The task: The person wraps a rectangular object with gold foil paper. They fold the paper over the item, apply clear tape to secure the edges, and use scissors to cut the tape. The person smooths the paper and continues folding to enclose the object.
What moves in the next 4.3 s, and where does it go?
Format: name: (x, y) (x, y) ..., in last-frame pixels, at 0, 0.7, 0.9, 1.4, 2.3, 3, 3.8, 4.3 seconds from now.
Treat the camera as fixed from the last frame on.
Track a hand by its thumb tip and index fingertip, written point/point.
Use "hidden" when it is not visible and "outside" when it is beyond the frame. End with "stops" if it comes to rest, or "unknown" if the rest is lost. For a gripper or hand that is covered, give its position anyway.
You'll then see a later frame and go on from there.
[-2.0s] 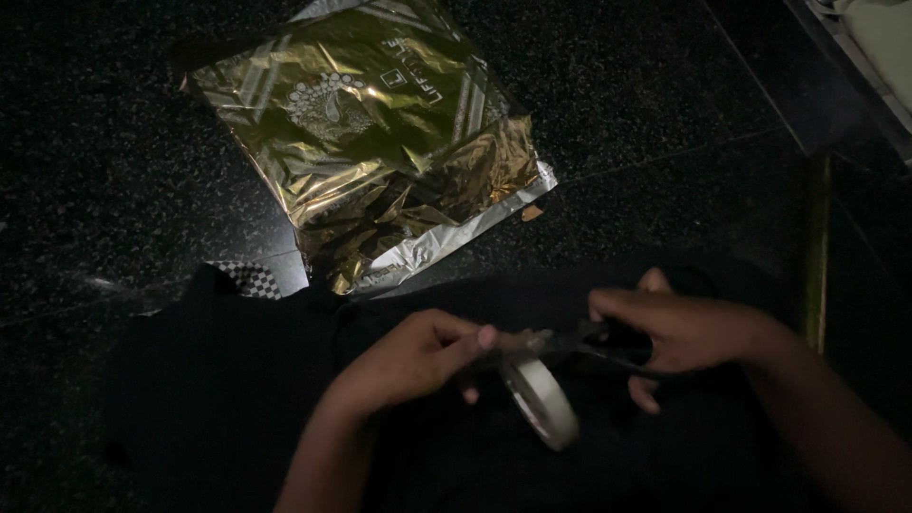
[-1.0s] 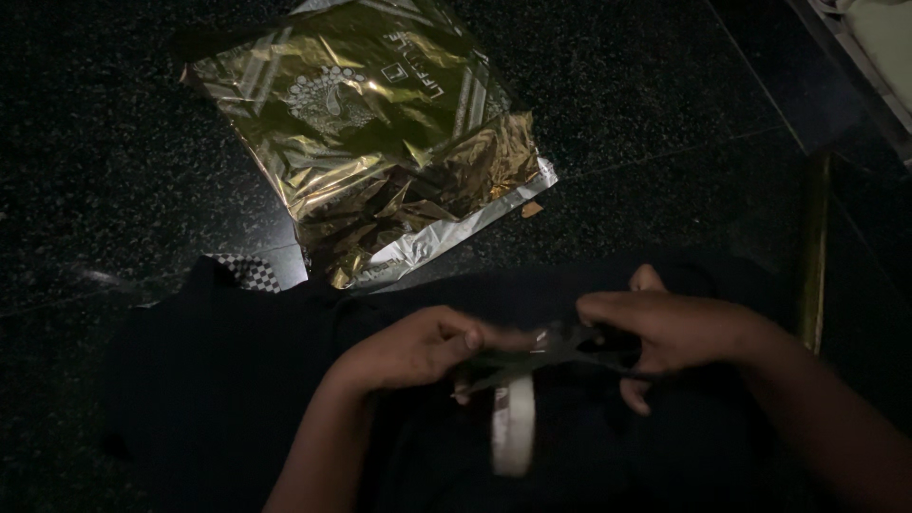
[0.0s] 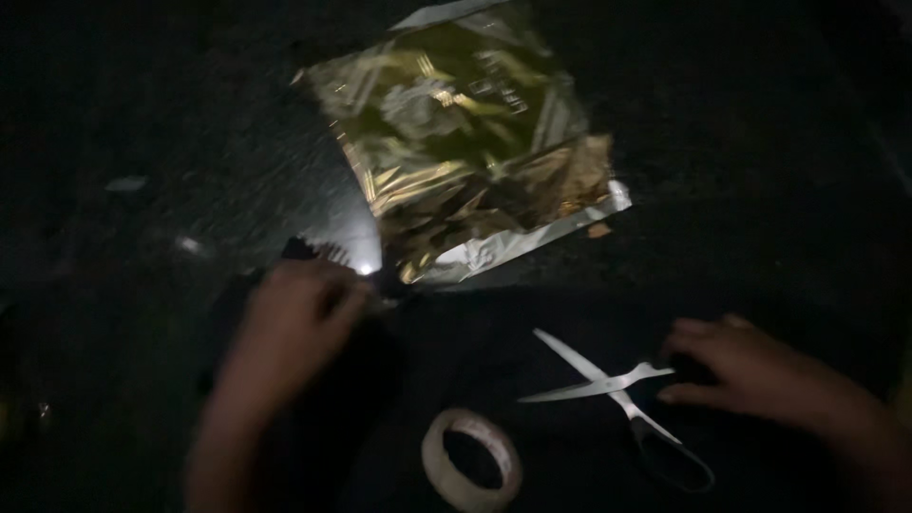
scissors with black handles: (616, 388) (608, 360) (629, 352) (675, 230) (629, 284) stops
roll of clear tape: (472, 460) (472, 460) (472, 460) (473, 494) (269, 203) stops
rectangular box in gold foil paper: (459, 135) (459, 135) (459, 135) (459, 135) (497, 117) (482, 124) (498, 132) (500, 145)
small piece of clear tape: (385, 301) (272, 334) (270, 341) (249, 391) (249, 391) (249, 391) (249, 391) hidden
left hand: (364, 301)/(360, 303) (271, 341)/(207, 363) (252, 351)/(217, 355) (450, 494)/(464, 471) (268, 187)/(252, 195) (407, 107)/(379, 87) (379, 217)/(349, 203) (359, 221)/(333, 224)
right hand: (671, 402)/(673, 372) (666, 364)/(680, 346) (688, 349)/(692, 332) (715, 237)/(720, 224) (609, 198)/(603, 217) (574, 166)/(573, 176) (592, 215)/(614, 215) (601, 231)/(602, 233)

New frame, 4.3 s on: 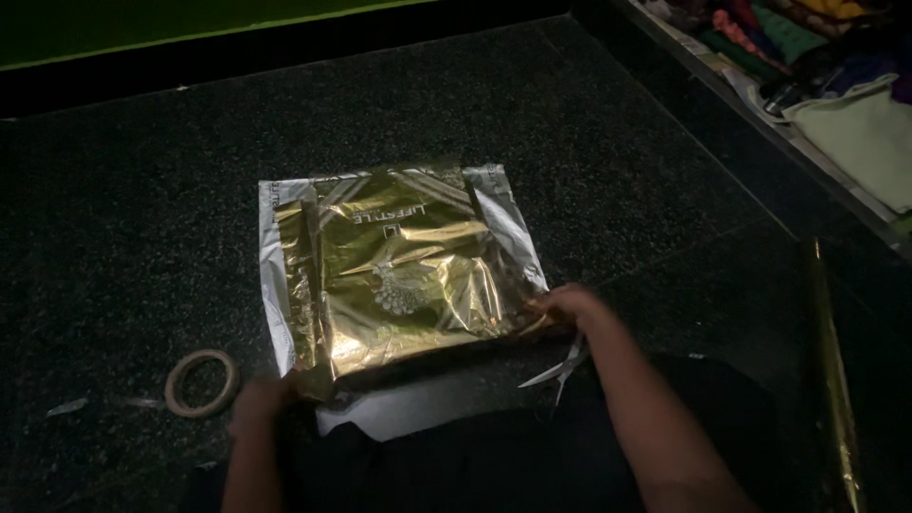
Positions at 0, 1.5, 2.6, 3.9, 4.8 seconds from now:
rectangular box in gold foil paper: (406, 274) (391, 274) (403, 229) (386, 208) (383, 273)
left hand: (300, 374)/(276, 382) (263, 342)/(268, 351) (278, 230)/(275, 255) (379, 184)/(360, 172) (353, 228)/(349, 238)
right hand: (532, 304)/(534, 304) (538, 246)/(538, 244) (517, 166)/(514, 177) (430, 175)/(425, 169) (436, 210)/(442, 204)

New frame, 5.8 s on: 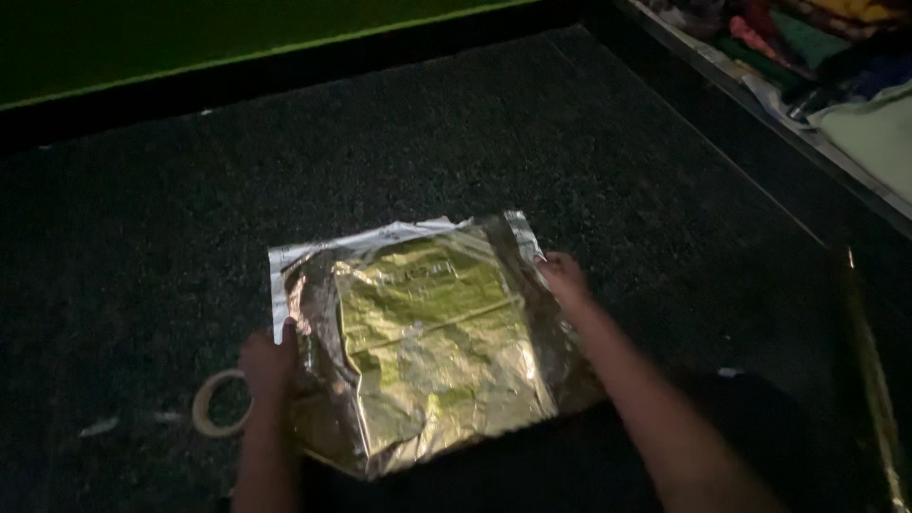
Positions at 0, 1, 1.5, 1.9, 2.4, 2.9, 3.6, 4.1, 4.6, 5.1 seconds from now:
rectangular box in gold foil paper: (428, 345) (430, 334) (435, 339) (434, 340) (430, 340) (436, 346) (438, 339) (447, 323) (442, 329) (440, 319)
left hand: (294, 322)/(274, 342) (445, 269)/(407, 249) (415, 256)/(408, 243) (404, 251)/(402, 239) (412, 253)/(397, 254) (409, 259)/(409, 257) (409, 251)/(417, 233) (446, 279)/(438, 272) (433, 291)/(443, 266) (425, 290)/(434, 265)
right hand: (537, 261)/(542, 259) (434, 232)/(437, 230) (448, 245)/(433, 236) (446, 249)/(432, 234) (438, 257)/(441, 246) (447, 249)/(446, 247) (467, 229)/(463, 223) (494, 243)/(497, 238) (516, 251)/(519, 245) (617, 190)/(630, 137)

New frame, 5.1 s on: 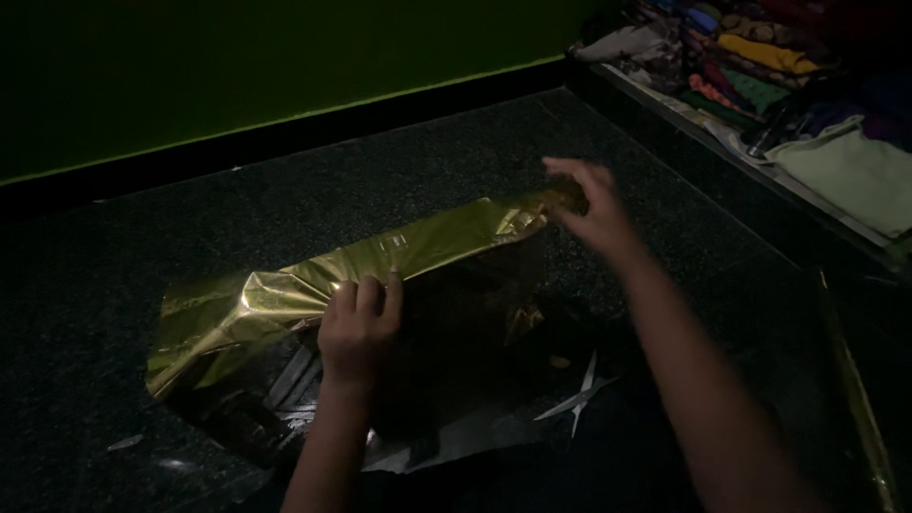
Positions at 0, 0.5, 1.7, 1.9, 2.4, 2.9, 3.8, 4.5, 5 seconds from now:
rectangular box in gold foil paper: (399, 316) (398, 317) (388, 324) (386, 328) (381, 328) (382, 321) (394, 315) stops
left hand: (383, 288)/(389, 267) (377, 292)/(384, 268) (304, 286)/(271, 286) (229, 303)/(169, 317) (192, 332)/(151, 347) unknown
right hand: (547, 202)/(553, 159) (611, 179)/(623, 147) (371, 260)/(363, 218) (368, 264)/(361, 219) (366, 268)/(360, 222) (363, 275)/(356, 232) (369, 279)/(358, 229) (367, 271)/(358, 223) (365, 271)/(355, 222)

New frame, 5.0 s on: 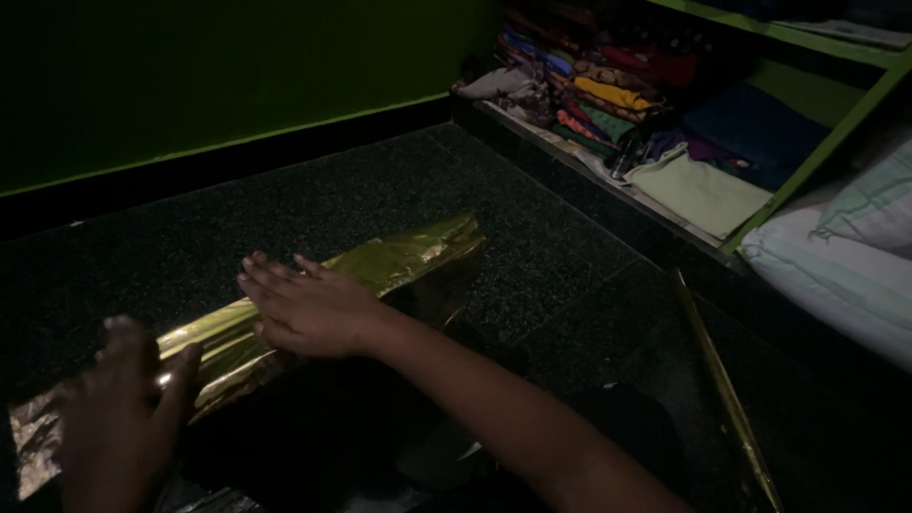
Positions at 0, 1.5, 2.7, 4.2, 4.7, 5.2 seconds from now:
left hand: (194, 348)/(124, 322) (244, 426)/(208, 349) (248, 368)/(248, 333) (249, 347)/(246, 327) (292, 329)/(300, 309) (284, 327)/(291, 301)
right hand: (257, 328)/(243, 275) (253, 328)/(240, 273) (249, 327)/(230, 266) (337, 313)/(312, 300) (359, 307)/(326, 305) (336, 318)/(310, 302)

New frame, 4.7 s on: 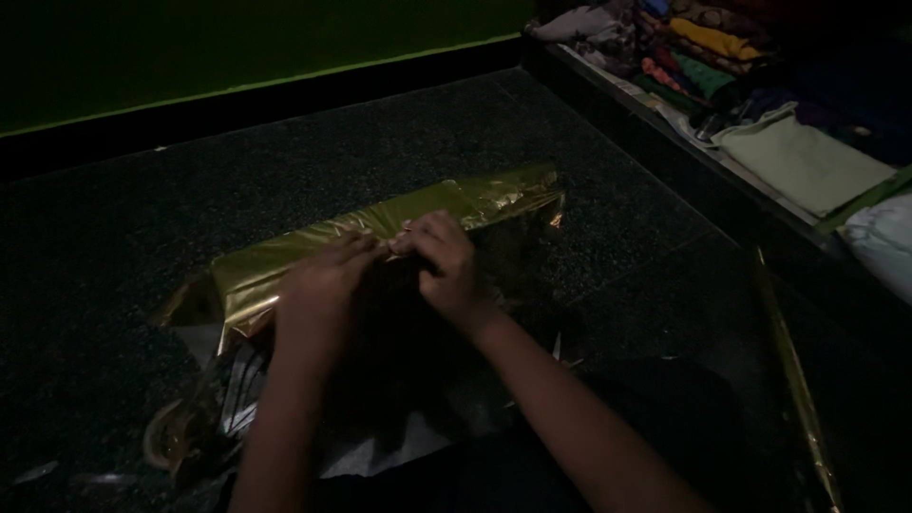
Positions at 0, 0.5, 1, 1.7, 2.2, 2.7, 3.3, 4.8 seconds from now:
rectangular box in gold foil paper: (373, 306) (367, 307) (361, 299) (375, 287) (381, 292) (362, 301) (371, 306) (375, 311)
left hand: (371, 267)/(379, 248) (364, 264)/(372, 239) (373, 260)/(362, 235) (364, 243)/(371, 219) (367, 246)/(377, 226) (358, 251)/(365, 228) (361, 249)/(372, 227) (369, 252)/(371, 235)
right hand: (433, 253)/(404, 247) (410, 261)/(390, 242) (411, 387)/(384, 383) outside outside outside outside (408, 249)/(423, 232)

